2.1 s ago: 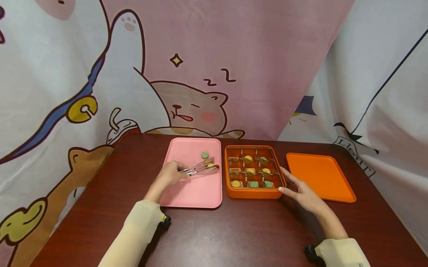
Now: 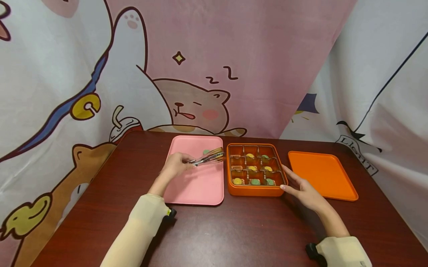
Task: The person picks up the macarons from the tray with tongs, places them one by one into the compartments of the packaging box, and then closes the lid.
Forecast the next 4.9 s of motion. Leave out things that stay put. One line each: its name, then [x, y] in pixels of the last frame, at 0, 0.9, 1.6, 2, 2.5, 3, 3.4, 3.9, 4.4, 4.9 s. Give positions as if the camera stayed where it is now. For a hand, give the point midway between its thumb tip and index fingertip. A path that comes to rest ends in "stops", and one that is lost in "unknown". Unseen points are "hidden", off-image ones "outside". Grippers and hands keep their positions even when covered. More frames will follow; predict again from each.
metal tongs: [199, 161] [211, 160] [217, 161] [218, 161] [218, 161] [210, 157] [201, 153] [194, 154] [193, 157] [192, 159]
yellow macaron: [219, 155] [231, 157] [236, 159] [237, 159] [236, 169] stops
left hand: [200, 164] [211, 164] [216, 166] [217, 166] [217, 166] [210, 161] [202, 158] [195, 158] [195, 162] [195, 165]

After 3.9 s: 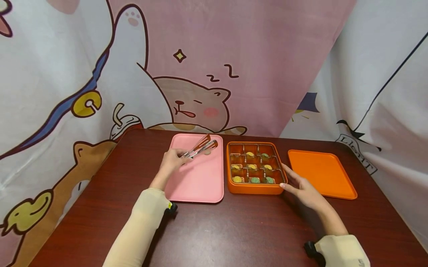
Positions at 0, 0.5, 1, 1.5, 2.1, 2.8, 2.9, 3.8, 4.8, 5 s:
metal tongs: [195, 152] [193, 155] [193, 158] [196, 156] [205, 151] [215, 152] [216, 152] [213, 148] [167, 154] [162, 158]
green macaron: [207, 151] [207, 151] [207, 150] [209, 149] [221, 144] [231, 144] [232, 145] [232, 153] stops
left hand: [195, 156] [195, 160] [195, 163] [196, 162] [206, 157] [216, 156] [217, 157] [215, 153] [168, 159] [164, 163]

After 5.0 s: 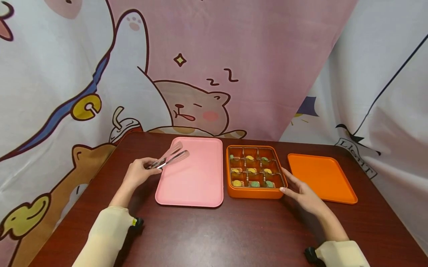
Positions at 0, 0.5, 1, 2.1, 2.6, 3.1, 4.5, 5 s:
metal tongs: [161, 162] [159, 168] [159, 168] [154, 173] stops
orange box lid: [322, 178] [322, 178] [322, 178] [322, 178] [322, 178] [322, 178] [324, 184] [337, 191]
left hand: [163, 166] [161, 172] [161, 170] [192, 153] [226, 153] [261, 162] [314, 193] [321, 197]

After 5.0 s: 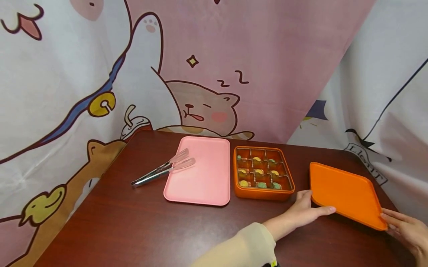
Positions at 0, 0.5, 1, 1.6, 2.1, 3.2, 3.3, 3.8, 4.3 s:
orange box lid: [346, 195] [351, 180] [324, 164] [294, 143] [277, 158] [264, 166] [264, 166] [263, 167] hidden
left hand: [329, 200] [316, 186] [291, 171] [260, 153] [244, 148] [243, 160] stops

